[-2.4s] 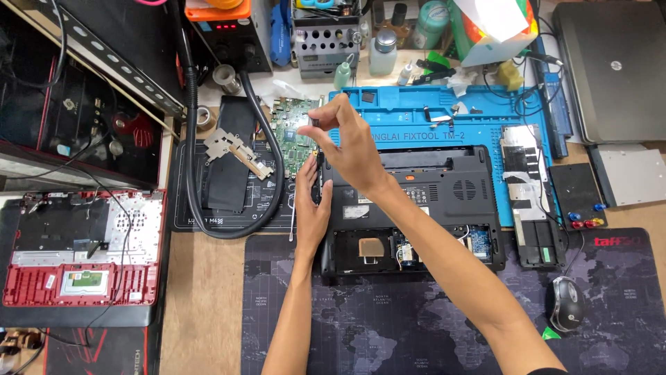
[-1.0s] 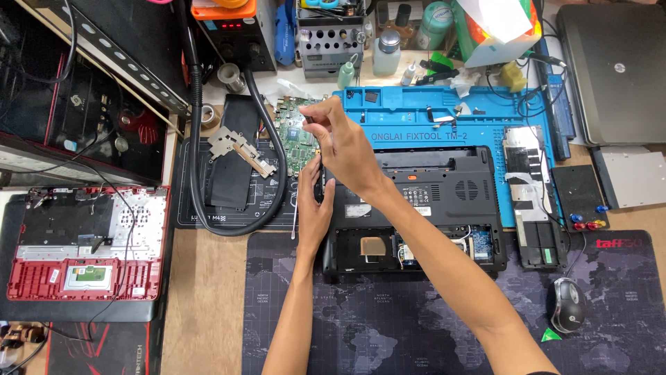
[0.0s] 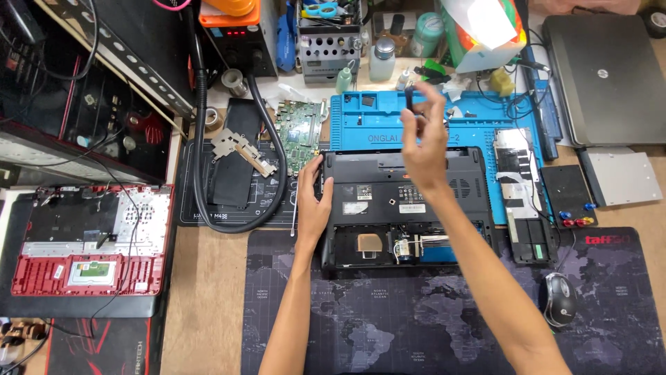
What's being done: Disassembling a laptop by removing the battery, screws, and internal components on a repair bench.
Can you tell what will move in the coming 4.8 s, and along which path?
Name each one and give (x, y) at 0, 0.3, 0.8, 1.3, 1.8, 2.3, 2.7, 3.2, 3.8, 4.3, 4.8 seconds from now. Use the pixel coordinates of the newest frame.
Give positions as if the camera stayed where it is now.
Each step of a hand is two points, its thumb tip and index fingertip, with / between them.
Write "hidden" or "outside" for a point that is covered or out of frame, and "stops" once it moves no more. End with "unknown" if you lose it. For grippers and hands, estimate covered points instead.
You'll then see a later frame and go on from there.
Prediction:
dark blue precision screwdriver: (410, 102) (444, 171) (446, 173) (446, 171) (447, 172) (445, 176) (468, 171) (425, 167) (427, 166) (430, 167) (467, 165)
left hand: (330, 179)/(322, 156) (332, 176)/(331, 157) (343, 117)/(346, 113) (343, 103)/(348, 101) (350, 95)/(353, 94) (348, 132)/(347, 132) (364, 182)/(369, 176) (368, 182)/(374, 176) (362, 177)/(371, 175) (365, 180)/(372, 180) (392, 197)/(374, 160)
right hand: (407, 110)/(412, 88) (421, 165)/(411, 152) (420, 168)/(416, 156) (421, 166)/(418, 157) (422, 166)/(419, 158) (424, 170)/(419, 162) (460, 169)/(467, 171) (443, 163)/(448, 156) (450, 163)/(454, 156) (452, 161)/(455, 156) (484, 160)/(520, 152)

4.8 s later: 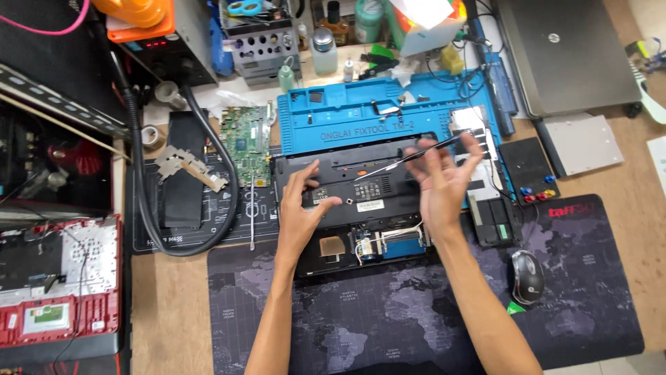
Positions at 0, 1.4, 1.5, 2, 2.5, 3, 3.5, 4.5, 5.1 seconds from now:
dark blue precision screwdriver: (416, 155) (475, 97) (473, 104) (469, 102) (465, 104) (469, 104) (463, 104) (303, 126) (230, 63)
left hand: (342, 200)/(318, 164) (354, 202)/(341, 171) (354, 202)/(340, 171) (353, 201)/(339, 171) (354, 202)/(338, 170) (352, 202)/(339, 170) (307, 193)/(305, 173) (278, 190)/(275, 172) (271, 189)/(273, 173)
right hand: (431, 149)/(466, 136) (487, 85)/(498, 80) (471, 90)/(500, 87) (483, 86)/(496, 83) (471, 90)/(486, 84) (465, 91)/(493, 87) (481, 87)/(489, 84) (308, 124)/(314, 111) (240, 69)/(239, 75)

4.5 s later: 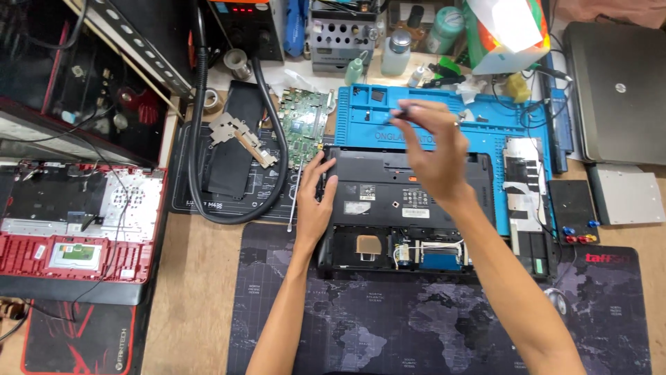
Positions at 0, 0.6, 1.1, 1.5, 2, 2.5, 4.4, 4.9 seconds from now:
dark blue precision screwdriver: (390, 120) (327, 44) hidden hidden hidden hidden hidden hidden
silver optical drive: (628, 195) (628, 195) (628, 195) (628, 195) (628, 195) (621, 193) (342, 213) (300, 191)
left hand: (334, 178)/(336, 160) (329, 176)/(332, 160) (333, 179)/(335, 159) (399, 203)/(406, 185) (455, 194)/(456, 174) (456, 199)/(458, 170) (318, 205)/(317, 197) (271, 186)/(272, 186)
right hand: (394, 119)/(409, 108) (334, 51)/(333, 57) (351, 140)/(347, 113) (397, 214)/(399, 184) (434, 243)/(424, 243) (595, 195)/(642, 181) outside/(403, 362) unknown

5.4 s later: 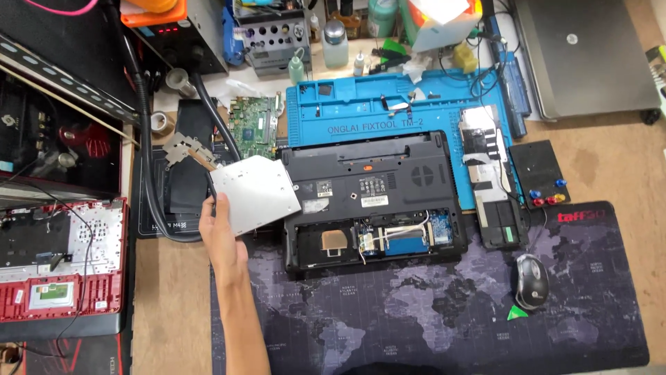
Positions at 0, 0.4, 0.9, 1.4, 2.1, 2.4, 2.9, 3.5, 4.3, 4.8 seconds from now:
silver optical drive: (254, 195) (251, 193) (231, 201) (230, 200) (248, 198) (257, 195) (261, 196) hidden hidden hidden
left hand: (221, 196)/(224, 196) (217, 194)/(220, 194) (201, 200)/(204, 198) (198, 199)/(200, 194) (219, 193)/(220, 182) (229, 193)/(230, 179) (241, 196)/(240, 183) (295, 198)/(275, 175) (283, 188)/(278, 170) (273, 185)/(278, 171)

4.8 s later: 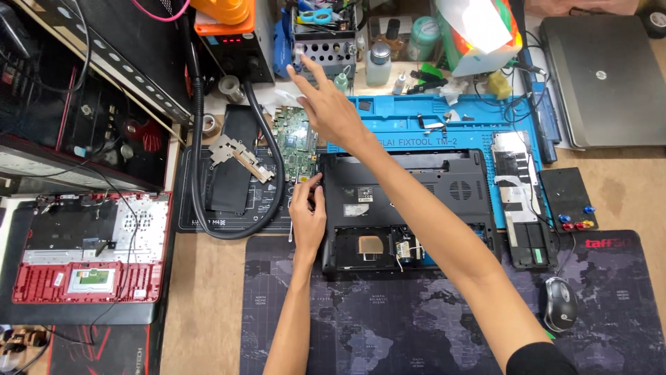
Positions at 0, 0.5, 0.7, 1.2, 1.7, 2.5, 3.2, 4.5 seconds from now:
dark blue precision screwdriver: hidden (390, 63) (438, 133) (462, 179) (461, 179) (461, 180) (465, 182) (453, 182)
left hand: (318, 188)/(322, 175) (319, 187)/(322, 175) (321, 189)/(323, 176) (328, 169)/(331, 159) (342, 104)/(342, 104) (338, 102)/(342, 96) (381, 185)/(379, 183) (382, 195)/(389, 192)
right hand: (301, 97)/(288, 70) (366, 97)/(377, 64) (450, 125)/(461, 100) (480, 163)/(489, 147) (476, 162)/(484, 147) (478, 162)/(485, 146) (485, 172)/(514, 160) (474, 174)/(509, 169)

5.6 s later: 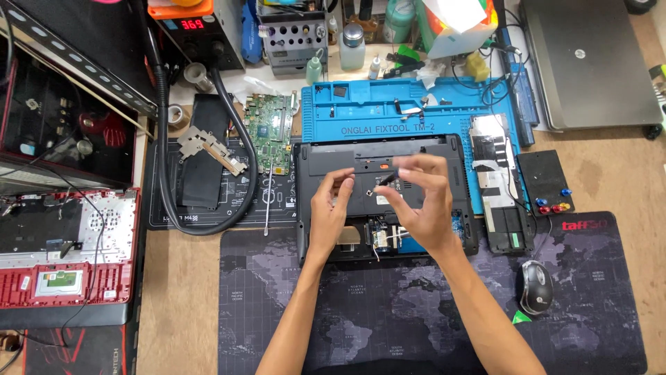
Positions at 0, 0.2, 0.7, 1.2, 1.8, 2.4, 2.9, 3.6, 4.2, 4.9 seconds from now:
dark blue precision screwdriver: (387, 180) (393, 180) (395, 174) (396, 171) (439, 149) (437, 157) stops
left hand: (349, 179)/(354, 170) (351, 180)/(356, 172) (351, 181)/(358, 174) (353, 181)/(360, 175) (354, 182)/(360, 176) (323, 109)/(324, 103) (322, 98)/(328, 90) (319, 96)/(323, 92) (322, 92)/(323, 96) (318, 112)/(318, 115)
right hand: (386, 181)/(403, 171) (389, 180)/(405, 171) (392, 176)/(407, 167) (395, 173)/(407, 168) (433, 146)/(475, 115) (437, 141)/(449, 114) (436, 141)/(447, 114) (436, 139)/(448, 114) (437, 139)/(449, 113) (441, 139)/(457, 112)

